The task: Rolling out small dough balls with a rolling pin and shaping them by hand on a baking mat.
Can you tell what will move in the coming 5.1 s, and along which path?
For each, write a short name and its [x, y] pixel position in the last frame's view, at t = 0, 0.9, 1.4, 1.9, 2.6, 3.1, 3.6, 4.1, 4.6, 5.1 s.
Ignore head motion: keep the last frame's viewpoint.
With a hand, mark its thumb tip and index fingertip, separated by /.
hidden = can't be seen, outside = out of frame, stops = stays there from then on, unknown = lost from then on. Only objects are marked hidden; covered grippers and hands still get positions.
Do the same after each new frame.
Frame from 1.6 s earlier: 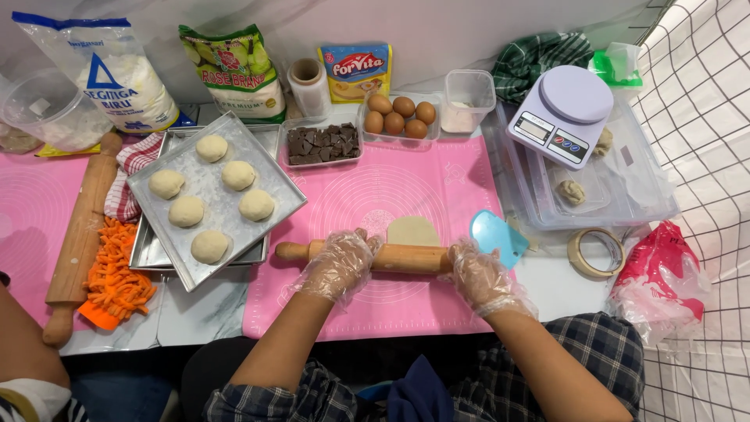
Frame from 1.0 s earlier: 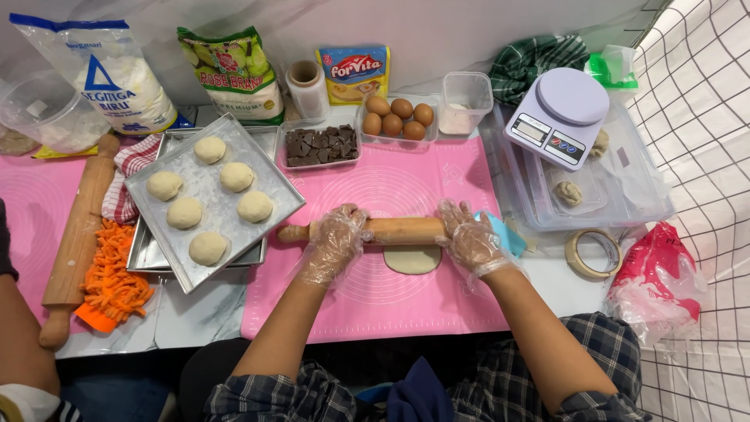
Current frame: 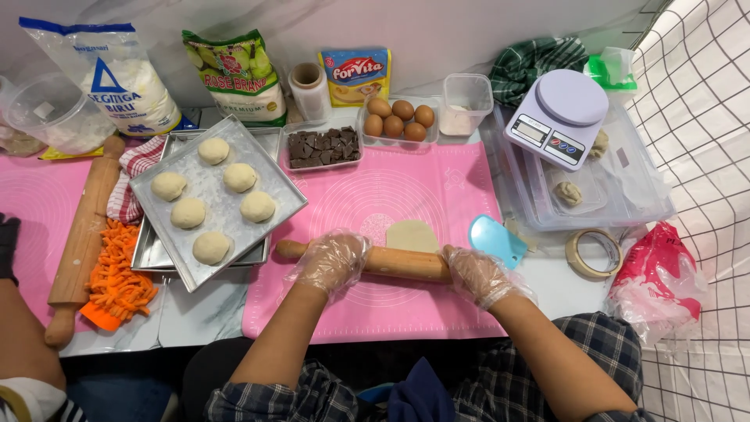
wooden rolling pin: [384, 261] [361, 221] [361, 213] [360, 213] [365, 194] stops
left hand: [362, 259]/[359, 260] [353, 246]/[341, 224] [354, 241]/[341, 221] [354, 234]/[343, 210] [361, 213]/[354, 192] [340, 226]/[352, 200] [344, 164]/[344, 155] [345, 155]/[343, 152] [396, 170]/[402, 166] [418, 236]/[417, 230]
right hand: [442, 270]/[449, 264] [489, 203]/[496, 204] [491, 191]/[497, 191] [467, 188]/[480, 197] [460, 211]/[472, 186] [414, 259]/[416, 223] [451, 215]/[453, 211] [444, 220]/[449, 210] stops

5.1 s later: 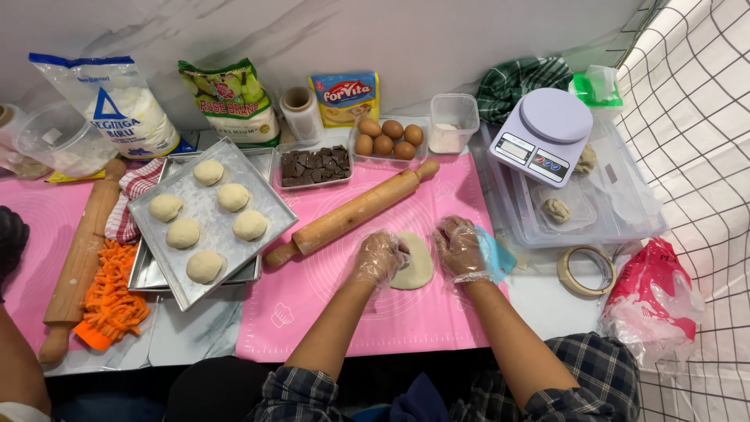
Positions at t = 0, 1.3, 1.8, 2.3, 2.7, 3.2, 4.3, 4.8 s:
piece of pale dough: [412, 261] [406, 262] [406, 261] [410, 261] [406, 262] [408, 256] [386, 275] [376, 274]
dark chocolate piece: [403, 249] [406, 257] [406, 257] [408, 257] [406, 261] [409, 250] [390, 272] [380, 272]
left hand: [407, 252]/[407, 245] [395, 248]/[391, 243] [395, 255]/[391, 242] [397, 260]/[398, 252] [399, 254]/[396, 240] [401, 235]/[403, 225] [370, 247]/[403, 240] [353, 253]/[379, 237]
right hand: [433, 234]/[438, 225] [421, 264]/[428, 258] [414, 269]/[422, 254] [409, 267]/[420, 247] [415, 257]/[414, 250] [409, 249]/[423, 235] [396, 274]/[393, 255] [412, 273]/[392, 271]

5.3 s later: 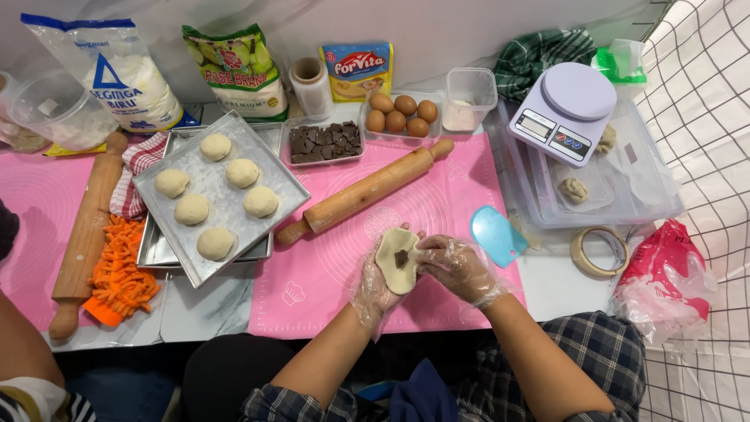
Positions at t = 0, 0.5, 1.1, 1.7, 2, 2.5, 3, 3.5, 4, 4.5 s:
piece of pale dough: [398, 260] [405, 265] [408, 268] [408, 276] [408, 281] [407, 276] [404, 275] [404, 269] [406, 275] [405, 269]
left hand: [385, 238]/[407, 227] [404, 244]/[418, 233] [401, 240]/[420, 234] [410, 244]/[425, 235] [407, 255]/[427, 251] [392, 256]/[398, 257] [397, 258]/[398, 262] [377, 264]/[401, 255] [385, 250]/[407, 245] [396, 242]/[416, 239]
right hand: [417, 265]/[414, 259] [416, 262]/[417, 241] [411, 263]/[419, 234] [416, 263]/[412, 253] [414, 257]/[411, 255] [413, 290]/[407, 260] [412, 281]/[408, 271] [415, 271]/[414, 266] [421, 267]/[418, 259] [407, 285]/[407, 267]

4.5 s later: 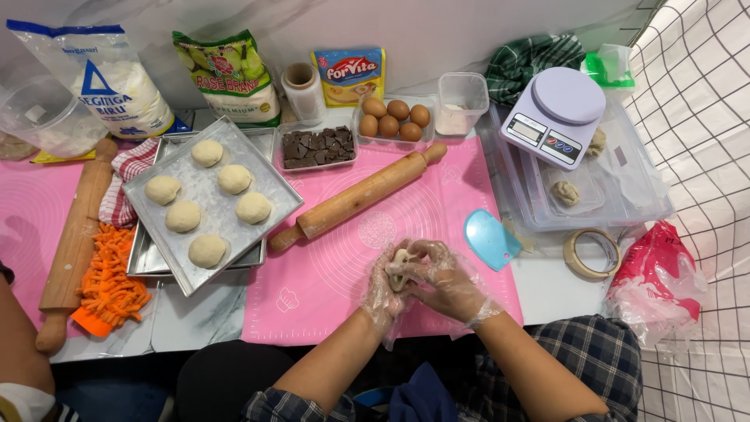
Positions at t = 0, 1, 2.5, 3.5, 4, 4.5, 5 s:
left hand: [390, 244]/[409, 242] [383, 251]/[401, 247] [368, 244]/[401, 249] [383, 240]/[422, 246] [384, 239]/[419, 243] [388, 240]/[410, 234] [400, 253]/[413, 235]
right hand: [401, 287]/[400, 269] [412, 267]/[406, 264] [396, 278]/[403, 253] [409, 270]/[406, 271] [407, 275]/[405, 269] [399, 270]/[405, 264] [403, 272]/[410, 257]

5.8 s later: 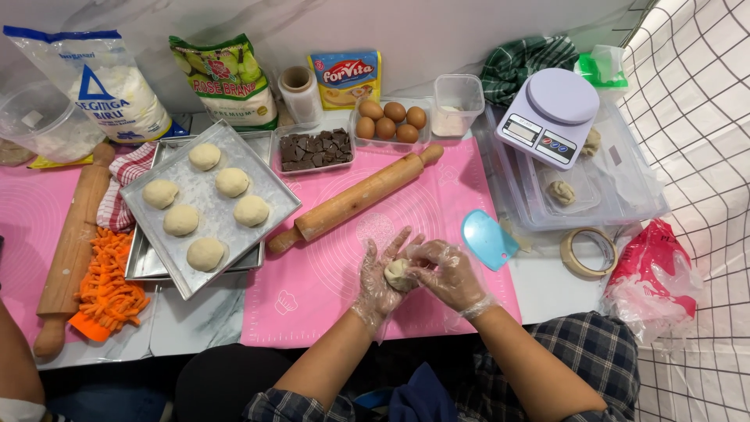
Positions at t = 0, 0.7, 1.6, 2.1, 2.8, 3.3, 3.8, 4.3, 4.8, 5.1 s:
piece of pale dough: [400, 275] [403, 281] [407, 300] [406, 285] [408, 287] [407, 279] [404, 276] [400, 277] [401, 278] [398, 272]
left hand: [373, 242]/[409, 228] [374, 239]/[423, 241] [382, 242]/[435, 257] [376, 235]/[419, 236] [383, 239]/[425, 236] [378, 235]/[424, 234] [397, 250]/[420, 231] [402, 254]/[414, 227] [405, 261]/[411, 228] [378, 238]/[409, 226]
right hand: [407, 270]/[406, 263] [410, 274]/[409, 273] [424, 288]/[409, 276] [413, 284]/[405, 277] [414, 275]/[411, 274] [422, 262]/[414, 257] [418, 268]/[414, 262] stops

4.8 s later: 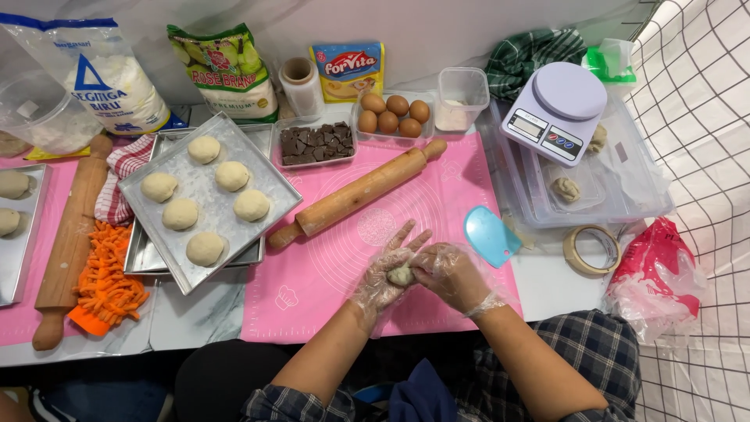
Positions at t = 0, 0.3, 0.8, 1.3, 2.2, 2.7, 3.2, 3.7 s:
piece of pale dough: [401, 274] [398, 268] [398, 269] [394, 264] [419, 246] [418, 243] [413, 250] [412, 250]
left hand: [405, 257]/[412, 224] [378, 233]/[409, 221] [382, 236]/[410, 225] [372, 234]/[403, 222] [374, 230]/[414, 223] [404, 241]/[415, 229] [404, 250]/[405, 240] [393, 248]/[397, 232]
right hand: [411, 271]/[411, 266] [413, 266]/[409, 263] [405, 268]/[405, 265] [412, 267]/[408, 268] [422, 245]/[419, 228] [401, 270]/[408, 227] [403, 274]/[416, 226] [400, 266]/[405, 235]

